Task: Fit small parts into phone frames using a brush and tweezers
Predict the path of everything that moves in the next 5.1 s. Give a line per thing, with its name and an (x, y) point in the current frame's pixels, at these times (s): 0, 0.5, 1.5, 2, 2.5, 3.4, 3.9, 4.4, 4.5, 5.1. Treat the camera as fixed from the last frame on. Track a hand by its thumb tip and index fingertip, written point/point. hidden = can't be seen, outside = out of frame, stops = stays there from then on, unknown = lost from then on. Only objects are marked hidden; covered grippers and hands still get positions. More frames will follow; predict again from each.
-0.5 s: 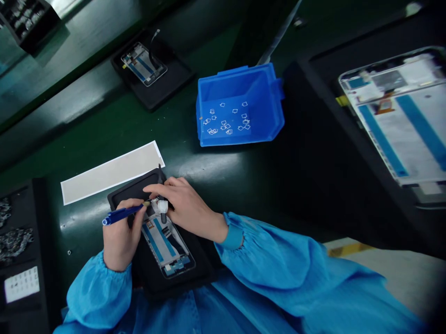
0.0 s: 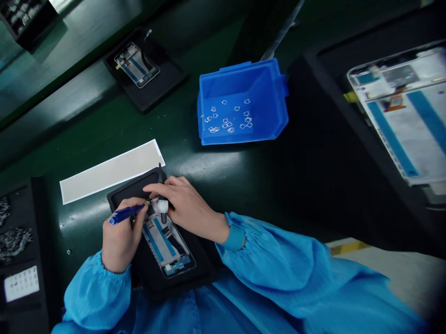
blue pen-shaped brush: (128, 212) (129, 213) (131, 214) (123, 228) (126, 222) (134, 215) (130, 208) (102, 205) (107, 206) (123, 218)
left hand: (144, 206)/(145, 204) (145, 206)/(145, 204) (146, 205)/(147, 203) (145, 210)/(144, 209) (146, 208)/(146, 208) (148, 205)/(148, 203) (146, 204)/(145, 202) (130, 201)/(122, 198) (133, 204)/(126, 201) (143, 207)/(142, 206)

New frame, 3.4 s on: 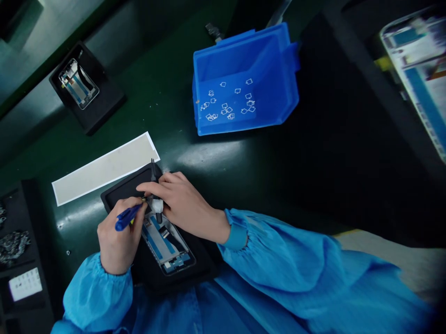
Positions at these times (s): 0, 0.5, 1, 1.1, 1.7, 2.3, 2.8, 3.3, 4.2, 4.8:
blue pen-shaped brush: (128, 216) (123, 209) (93, 208) (99, 208) (117, 219) (103, 220) (122, 208) (76, 236) (159, 236) (162, 234)
black tweezers with white tape: (156, 195) (157, 194) (158, 194) (158, 194) (158, 194) (158, 195) (158, 195) (169, 203) (174, 193) (173, 199)
left hand: (143, 205)/(143, 202) (140, 203)/(139, 201) (123, 201)/(114, 199) (127, 204)/(119, 201) (138, 207)/(136, 206) (128, 208)/(124, 207) (140, 203)/(139, 200) (95, 228)/(103, 228) (141, 228)/(146, 217) (145, 228)/(148, 216)
right hand: (159, 198)/(136, 189) (161, 197)/(136, 189) (161, 197)/(137, 190) (161, 197)/(137, 190) (163, 197)/(137, 190) (161, 197)/(136, 190) (163, 197)/(136, 189) (154, 196)/(137, 191) (153, 198)/(159, 198) (153, 200)/(157, 204)

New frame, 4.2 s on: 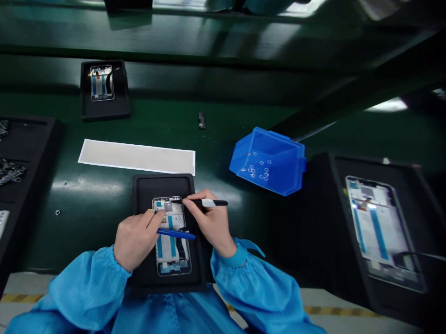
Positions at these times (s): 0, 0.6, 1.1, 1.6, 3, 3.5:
blue pen-shaped brush: (171, 233) (172, 233) (85, 101) (64, 84) (135, 213) (132, 221)
black tweezers with white tape: (206, 202) (205, 206) (188, 203) (200, 200) (272, 221) (245, 212)
black tray with phone frame: (168, 234) (168, 234) (168, 234) (168, 234) (193, 258) (193, 257)
black tray with phone frame: (105, 89) (105, 89) (105, 89) (86, 86) (148, 177) (148, 177)
left hand: (157, 218)/(163, 211) (157, 220)/(163, 211) (81, 111)/(73, 110) (76, 88)/(69, 97) (160, 220)/(138, 184) (161, 231)/(139, 188)
right hand: (184, 198)/(185, 201) (185, 199)/(185, 204) (182, 198)/(173, 195) (192, 200)/(189, 190) (245, 217)/(255, 207) (225, 213)/(230, 201)

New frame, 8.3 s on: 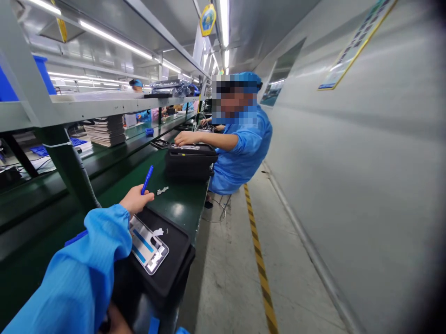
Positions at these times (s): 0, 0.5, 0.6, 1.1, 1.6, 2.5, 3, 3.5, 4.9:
blue pen-shaped brush: (147, 181) (87, 256) (67, 291) outside outside outside outside outside outside
black tweezers with white tape: hidden (101, 323) (102, 320) outside outside outside outside outside outside
left hand: (157, 198)/(152, 191) (91, 269)/(92, 254) unknown
right hand: outside/(83, 312) outside/(90, 320) outside/(90, 318) outside outside outside outside outside outside

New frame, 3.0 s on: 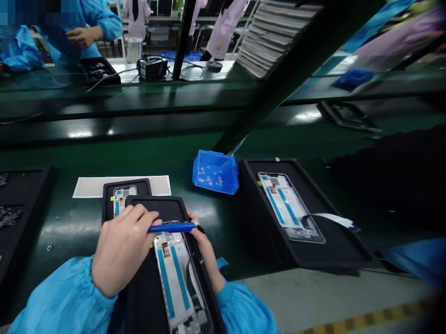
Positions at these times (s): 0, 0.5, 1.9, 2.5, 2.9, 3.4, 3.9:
blue pen-shaped brush: (168, 227) (163, 227) (151, 223) (116, 232) (121, 255) (131, 271) (126, 250)
black tweezers with white tape: (198, 226) (200, 224) (196, 227) (208, 224) (201, 233) (197, 227) (201, 226)
black tray with phone frame: (174, 271) (169, 269) (176, 273) (177, 269) (172, 272) (162, 269) (167, 265)
left hand: (153, 219)/(157, 215) (149, 222)/(159, 217) (156, 224)/(155, 226) (129, 241)/(118, 206) (134, 253)/(120, 217) (140, 265)/(127, 216) (143, 253)/(131, 216)
right hand: (185, 220)/(183, 213) (185, 224)/(190, 213) (178, 231)/(184, 215) (195, 216)/(194, 209) (178, 230)/(182, 221) (176, 228)/(182, 222) (179, 223)/(186, 216)

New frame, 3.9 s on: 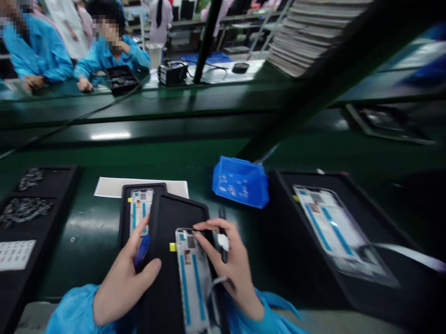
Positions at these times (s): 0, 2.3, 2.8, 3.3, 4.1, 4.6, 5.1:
blue pen-shaped brush: (142, 250) hidden outside (76, 236) (109, 215) (142, 220) (146, 219)
black tweezers with white tape: (223, 238) hidden hidden hidden (190, 291) (195, 239) (197, 247)
black tray with phone frame: (187, 273) hidden outside outside outside outside hidden
black tray with phone frame: (139, 213) (139, 213) (139, 213) (139, 213) (154, 233) (166, 248) (166, 248)

